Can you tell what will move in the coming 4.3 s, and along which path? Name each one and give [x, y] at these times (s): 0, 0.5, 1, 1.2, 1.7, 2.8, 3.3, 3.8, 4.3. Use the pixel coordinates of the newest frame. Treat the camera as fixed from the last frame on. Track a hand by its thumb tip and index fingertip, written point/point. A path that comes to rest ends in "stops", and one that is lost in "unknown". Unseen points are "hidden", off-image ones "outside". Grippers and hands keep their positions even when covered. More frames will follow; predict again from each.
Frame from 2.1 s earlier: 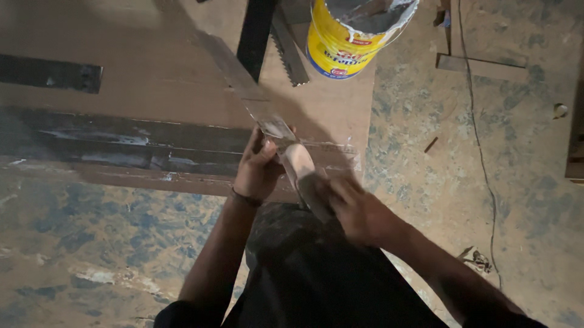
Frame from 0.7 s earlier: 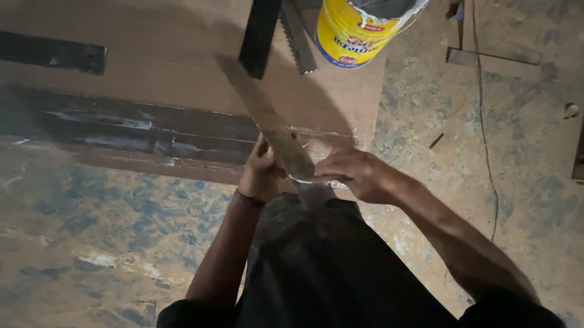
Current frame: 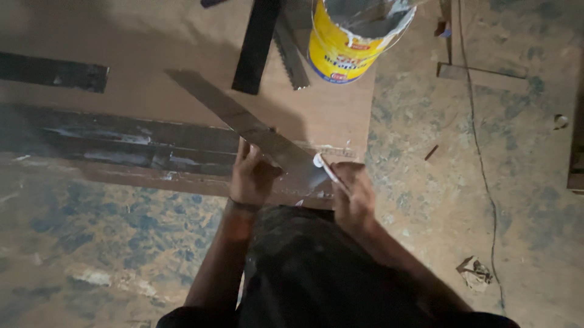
grey laminate strip with printed text: [254, 130] [249, 131] [253, 119] [283, 123] [258, 113] [255, 94] [219, 64] [209, 82] [186, 67]
white glue spreader card: [332, 175] [316, 183] [370, 173] [341, 160] [334, 169] [311, 157] [319, 145] [375, 166] [325, 161]
left hand: [258, 147]/[258, 121] [249, 136]/[249, 119] [240, 137]/[265, 113] [263, 149]/[294, 127] [240, 128]/[273, 108] [256, 105]/[270, 100] [261, 93]/[239, 79] [200, 97]/[230, 79] [165, 92]/[203, 73]
right hand: [337, 177]/[332, 168] [323, 195]/[314, 183] [367, 184]/[359, 171] [350, 168]/[340, 160] [347, 179]/[338, 169] [325, 161]/[317, 155] [324, 157]/[316, 145] [376, 180]/[372, 158] [329, 173]/[328, 158]

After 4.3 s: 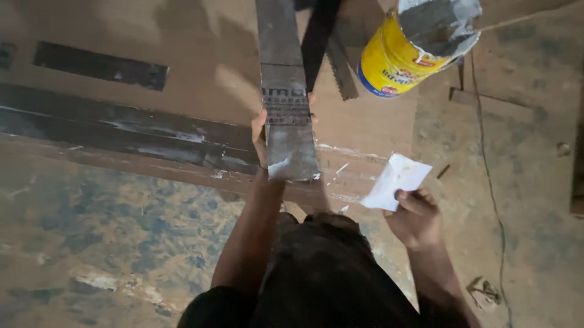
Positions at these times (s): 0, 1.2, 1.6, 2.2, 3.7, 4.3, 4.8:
grey laminate strip with printed text: [285, 87] [311, 141] [191, 102] [112, 45] [264, 75] [314, 91] [358, 93]
white glue spreader card: [397, 182] [377, 229] [407, 194] [355, 158] [346, 193] [410, 240] [425, 251]
left hand: [261, 108]/[298, 92] [328, 169]/[308, 147] [204, 121]/[210, 107] [154, 63]/[153, 69] [294, 105]/[289, 103] [319, 121]/[322, 126] [341, 112]/[345, 108]
right hand: [400, 194]/[402, 180] [388, 240]/[381, 225] [410, 203]/[407, 186] [352, 159]/[353, 147] [345, 207]/[351, 189] [410, 255]/[411, 237] [425, 261]/[429, 241]

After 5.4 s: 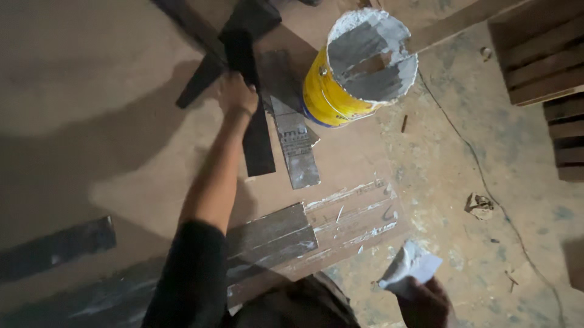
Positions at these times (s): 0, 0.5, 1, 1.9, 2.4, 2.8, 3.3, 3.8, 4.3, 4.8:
dark laminate strip: [253, 109] [253, 109] [233, 113] [330, 244] [357, 208] [347, 200] [355, 199] [356, 199] [354, 196] [349, 184]
white glue spreader card: [410, 268] [409, 277] [422, 246] [432, 189] [382, 198] [382, 216] [368, 222] [376, 167] [361, 174] [354, 207]
left hand: [253, 84]/[239, 75] [242, 49]/[207, 30] [200, 49]/[173, 28] [337, 303]/[324, 291] [362, 276]/[359, 265] [348, 265]/[344, 260] [359, 267]/[361, 258] [355, 267]/[353, 257] [366, 275]/[358, 264] [363, 263]/[363, 259]
right hand: [417, 277]/[411, 255] [416, 277]/[411, 259] [432, 260]/[425, 240] [439, 197]/[434, 184] [389, 212]/[379, 195] [401, 206]/[388, 207] [384, 233]/[370, 223] [384, 167]/[378, 162] [372, 173]/[366, 166] [366, 205]/[364, 202]

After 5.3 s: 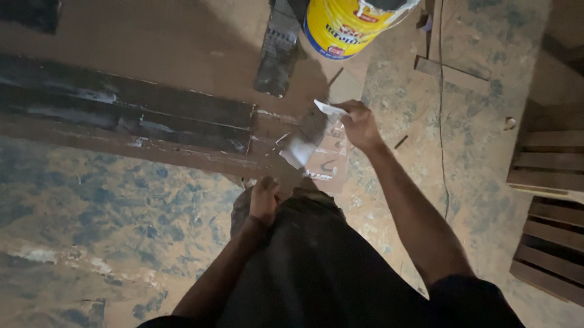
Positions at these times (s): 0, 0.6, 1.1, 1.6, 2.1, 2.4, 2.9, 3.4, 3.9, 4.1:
white glue spreader card: [330, 108] [317, 138] [308, 139] [294, 172] [297, 157] [312, 151] [322, 153] [311, 139] [323, 131] [304, 146]
left hand: [275, 186]/[277, 183] [285, 185]/[276, 179] [284, 183]/[281, 182] [293, 183]/[285, 184] [287, 184]/[288, 180] [284, 186]/[287, 179] [284, 184]/[286, 174] [284, 183]/[283, 167] [288, 179]/[293, 177] [291, 178]/[295, 176]
right hand: [342, 118]/[337, 108] [331, 139]/[324, 139] [317, 152]/[305, 149] [304, 188]/[305, 169] [306, 160]/[305, 156] [314, 159]/[307, 148] [335, 156]/[329, 147] [307, 122]/[309, 125] [328, 136]/[331, 128] [314, 153]/[313, 152]

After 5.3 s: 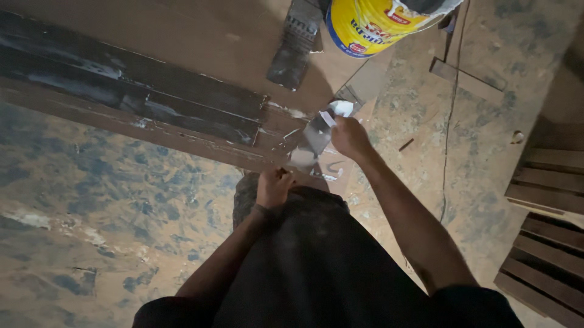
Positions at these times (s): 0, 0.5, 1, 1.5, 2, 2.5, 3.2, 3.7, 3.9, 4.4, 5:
dark laminate strip: [328, 123] [328, 120] [330, 131] [337, 137] [340, 134] [331, 129] [336, 131] [340, 128] [337, 128] [343, 126] [340, 132]
white glue spreader card: [327, 119] [308, 150] [317, 174] [347, 177] [342, 181] [336, 221] [337, 206] [343, 189] [341, 195] [421, 235] [441, 211]
left hand: [288, 174]/[289, 177] [279, 163]/[294, 159] [300, 153]/[316, 161] [309, 156]/[329, 159] [313, 161]/[326, 166] [308, 151]/[323, 166] [320, 153]/[338, 163] [319, 157]/[330, 164] [319, 156]/[333, 162] [327, 152]/[341, 167] [331, 177]/[346, 168]
right hand: [334, 127]/[337, 127] [310, 153]/[314, 160] [325, 174]/[327, 175] [357, 190]/[346, 181] [355, 193]/[350, 184] [352, 222]/[331, 225] [346, 220]/[340, 208] [353, 199]/[351, 188] [350, 211]/[350, 197] [430, 244]/[424, 241] [447, 224]/[452, 214]

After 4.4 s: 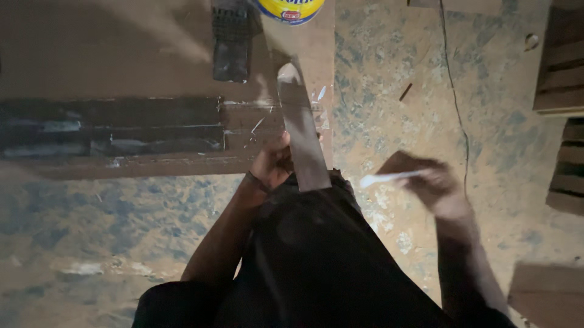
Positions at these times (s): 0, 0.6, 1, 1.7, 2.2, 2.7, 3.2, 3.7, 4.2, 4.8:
dark laminate strip: [294, 98] [293, 106] [246, 109] [318, 161] [365, 125] [310, 121] [284, 127] [282, 135] [272, 139] [269, 118]
white glue spreader card: [394, 178] [420, 145] [462, 116] [370, 32] [381, 2] outside [291, 153] [297, 147] [280, 117] [275, 115]
left hand: [286, 131]/[312, 139] [298, 153]/[317, 138] [293, 138]/[281, 107] [378, 115]/[316, 108] [334, 222]/[334, 197] [309, 219]/[310, 202] [282, 198]/[284, 181] [274, 198]/[275, 181] [269, 210]/[273, 193] [277, 191]/[272, 172]
right hand: [408, 185]/[397, 183] [431, 155]/[430, 143] [468, 129]/[464, 110] [391, 28]/[360, 31] outside/[373, 5] outside [308, 156]/[291, 147] [312, 144]/[301, 140] [290, 116]/[289, 108] [291, 110]/[286, 107]

